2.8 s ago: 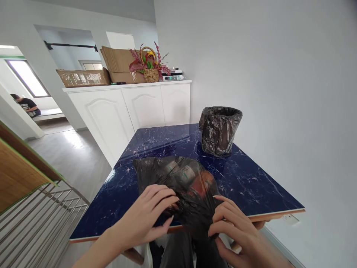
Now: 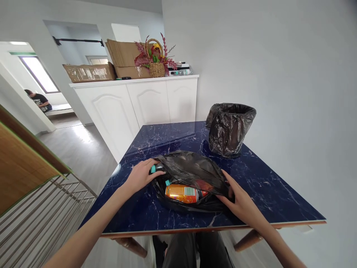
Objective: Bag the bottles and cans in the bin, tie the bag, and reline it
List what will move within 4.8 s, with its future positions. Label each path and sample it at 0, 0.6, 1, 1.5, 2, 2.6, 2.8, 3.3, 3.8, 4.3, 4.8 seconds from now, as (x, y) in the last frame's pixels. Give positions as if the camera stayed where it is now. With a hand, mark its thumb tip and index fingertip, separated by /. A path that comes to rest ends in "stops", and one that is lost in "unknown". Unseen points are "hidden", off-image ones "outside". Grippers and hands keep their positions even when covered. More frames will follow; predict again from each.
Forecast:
clear bottle with teal cap: (162, 170) (124, 166) (117, 153) (123, 152) stops
clear bottle with teal cap: (176, 182) (176, 182) (176, 182) (176, 182) (173, 178) (170, 172) (139, 166) (106, 162) (114, 162) stops
left hand: (165, 173)/(161, 167) (110, 146)/(116, 145) (112, 140)/(111, 138) (122, 144)/(112, 137) (169, 183)/(168, 180) (160, 169)/(159, 167) (124, 151)/(126, 150) (96, 143)/(96, 143) (109, 147)/(100, 143) (174, 206)/(175, 190) (177, 205)/(171, 180)

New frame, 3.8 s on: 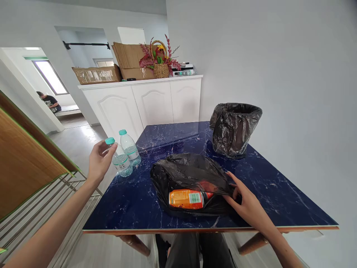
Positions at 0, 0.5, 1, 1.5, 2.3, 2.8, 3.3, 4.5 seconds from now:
orange soda can: (186, 199) (186, 199) (181, 193) (120, 182) (113, 178) stops
orange soda can: (208, 190) (208, 190) (208, 190) (208, 190) (208, 190) (208, 190) (206, 186) (105, 214)
left hand: (116, 145)/(108, 141) (178, 204)/(180, 189) (181, 203)/(175, 178) (126, 185)/(108, 167) (121, 176)/(98, 165) (191, 198)/(194, 186) (215, 194)/(206, 180) (90, 215)/(111, 204)

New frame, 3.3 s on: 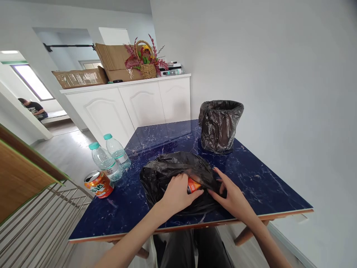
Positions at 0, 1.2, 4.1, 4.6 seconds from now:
black plastic bag: (180, 177) (178, 187) (183, 209) (186, 206)
orange soda can: (193, 185) (91, 223) (82, 206) (82, 206)
left hand: (202, 192)/(194, 178) (72, 226)/(97, 212) (152, 203)/(156, 189) (144, 190)/(151, 173)
right hand: (212, 189)/(215, 168) (214, 189)/(216, 170) (217, 185)/(220, 183) (226, 180)/(229, 172)

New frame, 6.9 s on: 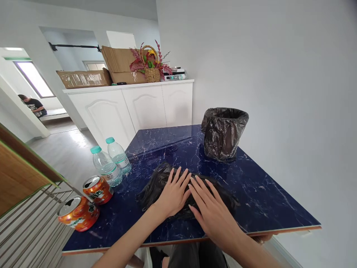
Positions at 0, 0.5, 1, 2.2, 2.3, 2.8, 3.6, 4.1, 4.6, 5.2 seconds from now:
black plastic bag: (189, 194) (181, 191) (177, 194) (177, 220) (181, 212) (198, 202) (203, 212) (212, 208) (211, 203) (236, 180)
left hand: (192, 192)/(194, 175) (165, 186)/(168, 173) (155, 207)/(159, 189) outside (159, 264)/(172, 246) (202, 229)/(210, 205) (187, 243)/(188, 206) (185, 191)/(183, 174) (175, 180)/(175, 175) (177, 182)/(175, 179)
right hand: (192, 205)/(187, 184) (198, 197)/(194, 181) (201, 200)/(195, 183) (185, 221)/(169, 207) (199, 208)/(183, 199) (208, 196)/(214, 174) (226, 235)/(211, 226) (192, 220)/(191, 195) (193, 226)/(196, 199) (228, 194)/(227, 184)

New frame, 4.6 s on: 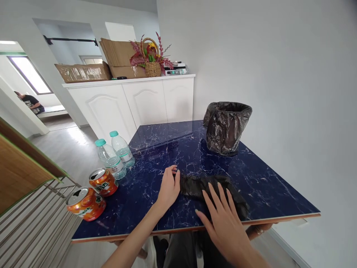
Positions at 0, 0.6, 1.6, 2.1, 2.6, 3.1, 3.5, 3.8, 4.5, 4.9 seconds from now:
black plastic bag: (214, 192) (237, 171) (246, 170) stops
left hand: (179, 172)/(178, 167) (181, 173)/(178, 170) (172, 190)/(174, 186) (155, 198)/(158, 193) (150, 196)/(153, 197) (151, 197)/(152, 202) (150, 199)/(153, 202) (150, 201)/(153, 203) (147, 193)/(150, 195) (148, 192)/(150, 197)
right hand: (196, 214)/(200, 189) (230, 185)/(228, 175) (218, 192)/(216, 182) (204, 189)/(205, 199) stops

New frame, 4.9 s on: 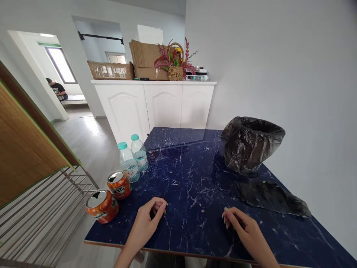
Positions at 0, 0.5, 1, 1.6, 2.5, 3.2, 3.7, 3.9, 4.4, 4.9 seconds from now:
clear bottle with teal cap: (139, 154) (139, 154) (139, 154) (139, 154) (139, 154) (139, 155) (173, 96) (205, 130) (197, 151) hidden
small bin with black liner: (251, 145) (251, 145) (251, 145) (243, 145) (210, 180) (218, 175) stops
left hand: (166, 204)/(166, 209) (166, 205)/(166, 208) (166, 206)/(166, 210) (166, 208)/(167, 212) (167, 210)/(167, 212) (141, 138)/(137, 134) (173, 73)/(160, 59) (224, 102)/(209, 92) (210, 146)/(206, 141) (198, 154)/(199, 154)
right hand: (225, 212)/(223, 222) (225, 212)/(223, 223) (251, 163)/(250, 155) (247, 135)/(250, 134) (238, 184)/(235, 170) (240, 202)/(237, 202) (239, 203)/(235, 202) stops

